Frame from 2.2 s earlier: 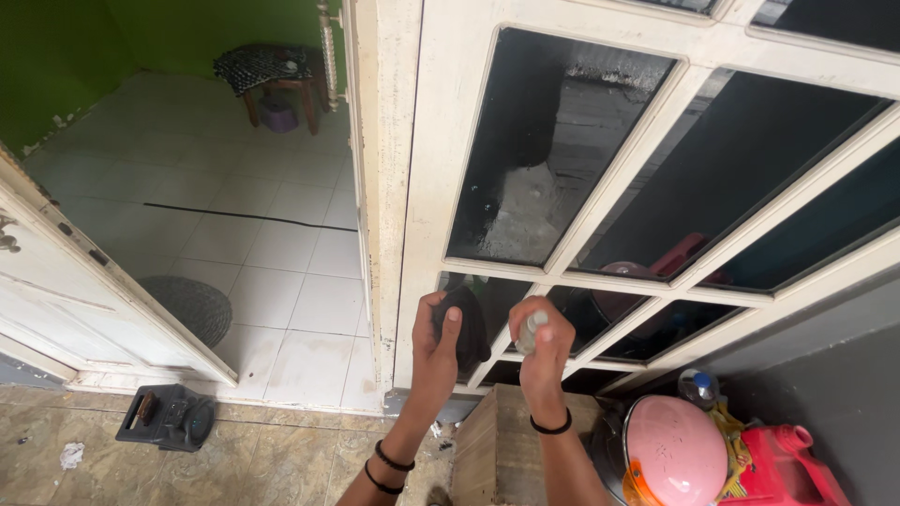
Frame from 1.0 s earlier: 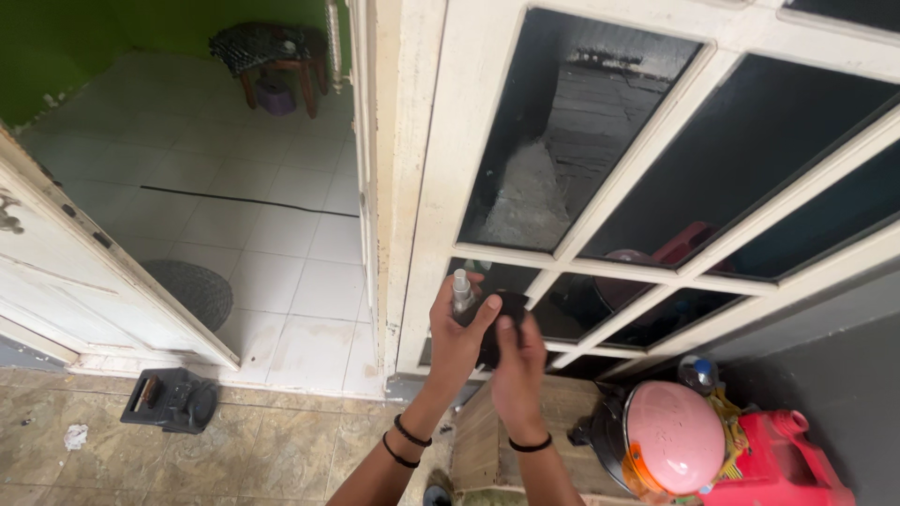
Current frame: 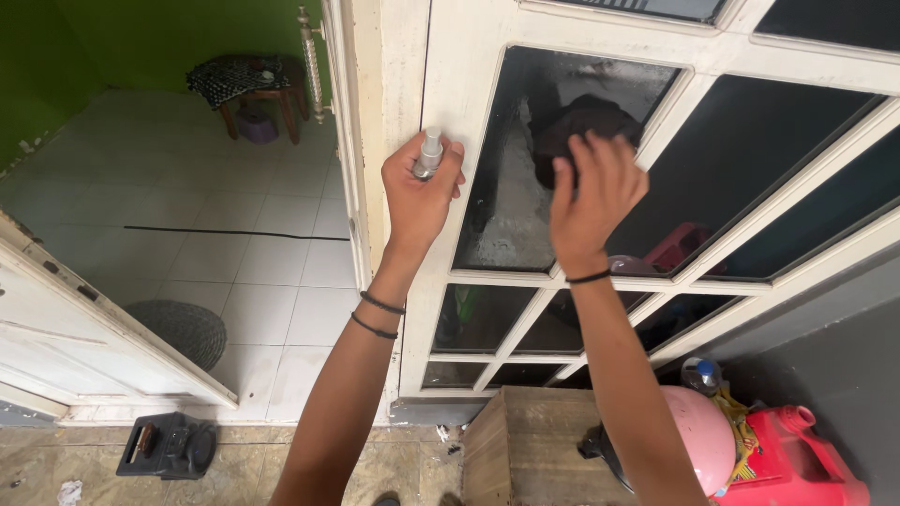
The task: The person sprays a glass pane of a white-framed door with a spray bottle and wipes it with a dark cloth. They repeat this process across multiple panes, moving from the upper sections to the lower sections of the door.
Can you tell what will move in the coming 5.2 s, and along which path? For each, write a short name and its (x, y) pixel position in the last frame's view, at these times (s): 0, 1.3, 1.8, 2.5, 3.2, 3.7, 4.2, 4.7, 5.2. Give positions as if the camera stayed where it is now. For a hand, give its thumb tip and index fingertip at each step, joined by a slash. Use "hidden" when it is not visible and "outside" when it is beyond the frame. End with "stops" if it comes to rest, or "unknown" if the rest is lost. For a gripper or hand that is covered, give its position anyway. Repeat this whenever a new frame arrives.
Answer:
dark cloth: (584, 134) (521, 90) (524, 81) (559, 198) (589, 166) (554, 201) (529, 219) (511, 223) (499, 217)
right hand: (563, 155)/(581, 131) (527, 112)/(522, 86) (519, 116)/(517, 92) (560, 202)/(551, 186) (590, 176)/(587, 155) (551, 214)/(541, 198) (513, 233)/(507, 220) (504, 236)/(499, 222) (494, 235)/(484, 219)

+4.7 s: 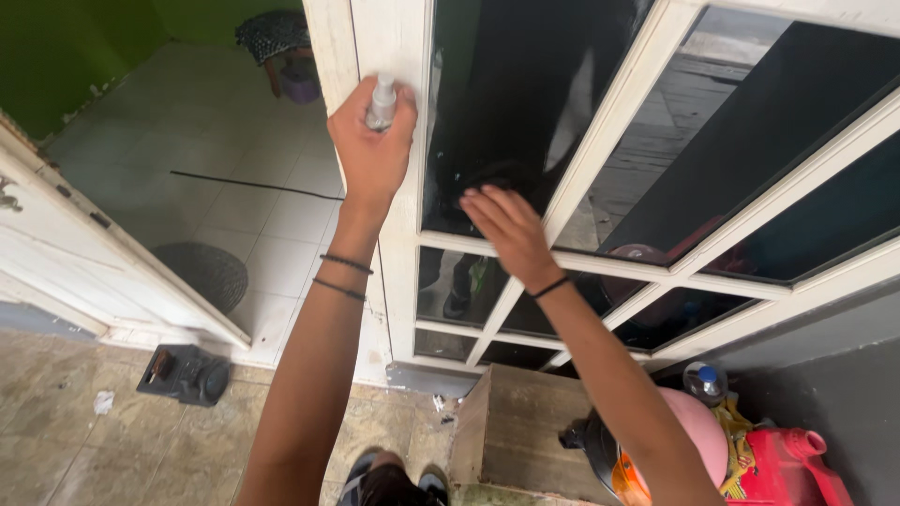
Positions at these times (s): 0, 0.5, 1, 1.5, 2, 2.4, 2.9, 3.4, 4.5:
dark cloth: (482, 190) (467, 182) (447, 173) (491, 142) (483, 49) (576, 73) (579, 54) (565, 54) (493, 60)
right hand: (475, 204)/(468, 188) (461, 201)/(450, 182) (455, 190)/(440, 174) (497, 172)/(489, 145) (465, 85)/(448, 59) (584, 86)/(571, 52) (595, 75)/(586, 39) (561, 81)/(553, 52) (499, 69)/(483, 30)

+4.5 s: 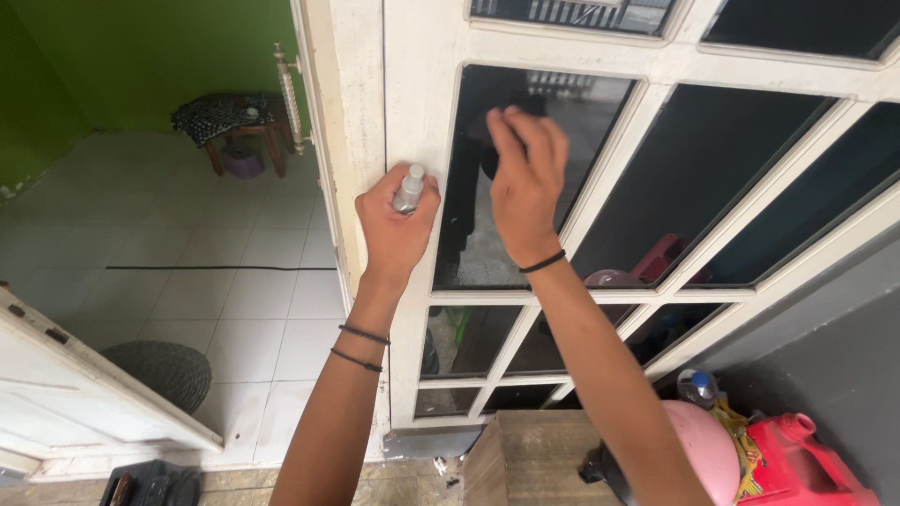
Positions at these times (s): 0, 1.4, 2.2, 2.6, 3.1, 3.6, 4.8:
dark cloth: (509, 134) (514, 127) (486, 113) (492, 154) (470, 223) (467, 215) (535, 240)
right hand: (513, 139)/(499, 111) (518, 130)/(503, 92) (493, 139)/(480, 117) (482, 177)/(470, 160) (463, 245)/(447, 232) (471, 231)/(457, 214) (529, 251)/(544, 236)

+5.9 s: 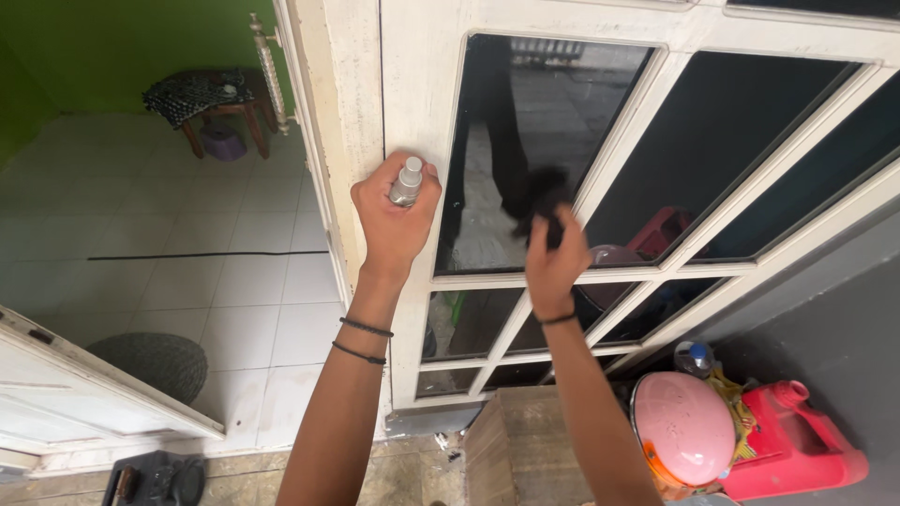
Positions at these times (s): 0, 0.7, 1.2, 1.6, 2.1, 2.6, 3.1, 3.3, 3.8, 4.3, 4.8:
dark cloth: (543, 211) (493, 224) (485, 233) (539, 231) (529, 250) (502, 258) (518, 227) (553, 196) (525, 192) (500, 196) (488, 169)
right hand: (532, 220)/(547, 208) (483, 249)/(492, 235) (476, 257)/(484, 244) (527, 247)/(537, 237) (521, 268)/(528, 258) (508, 275)/(511, 262) (521, 253)/(515, 236) (555, 222)/(552, 199) (522, 217)/(517, 204) (502, 220)/(494, 203) (487, 187)/(483, 175)

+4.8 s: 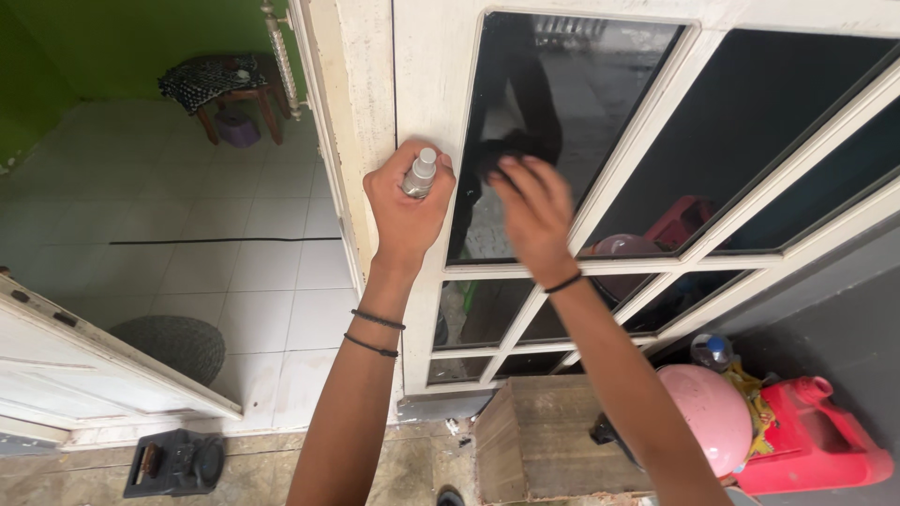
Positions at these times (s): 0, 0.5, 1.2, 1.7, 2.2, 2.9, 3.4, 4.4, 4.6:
dark cloth: (506, 159) (506, 136) (567, 143) (516, 57) (587, 118) (541, 219) (566, 159) (589, 86) (542, 138)
right hand: (505, 178)/(502, 165) (507, 148)/(500, 132) (564, 152)/(559, 137) (527, 79)/(515, 60) (589, 140)/(585, 123) (546, 235)/(535, 224) (571, 181)/(560, 165) (586, 121)/(575, 107) (546, 153)/(533, 139)

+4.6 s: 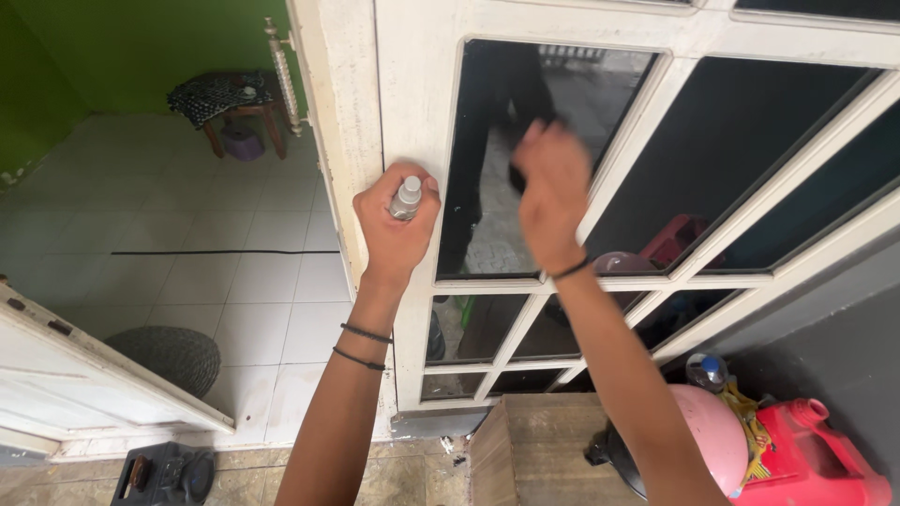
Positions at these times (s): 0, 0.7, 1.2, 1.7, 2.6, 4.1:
dark cloth: (529, 155) (471, 220) (486, 154) (529, 107) (495, 251) (551, 103)
right hand: (533, 169)/(520, 156) (465, 233)/(457, 220) (481, 176)/(470, 163) (530, 122)/(513, 107) (492, 263)/(484, 257) (550, 130)/(539, 114)

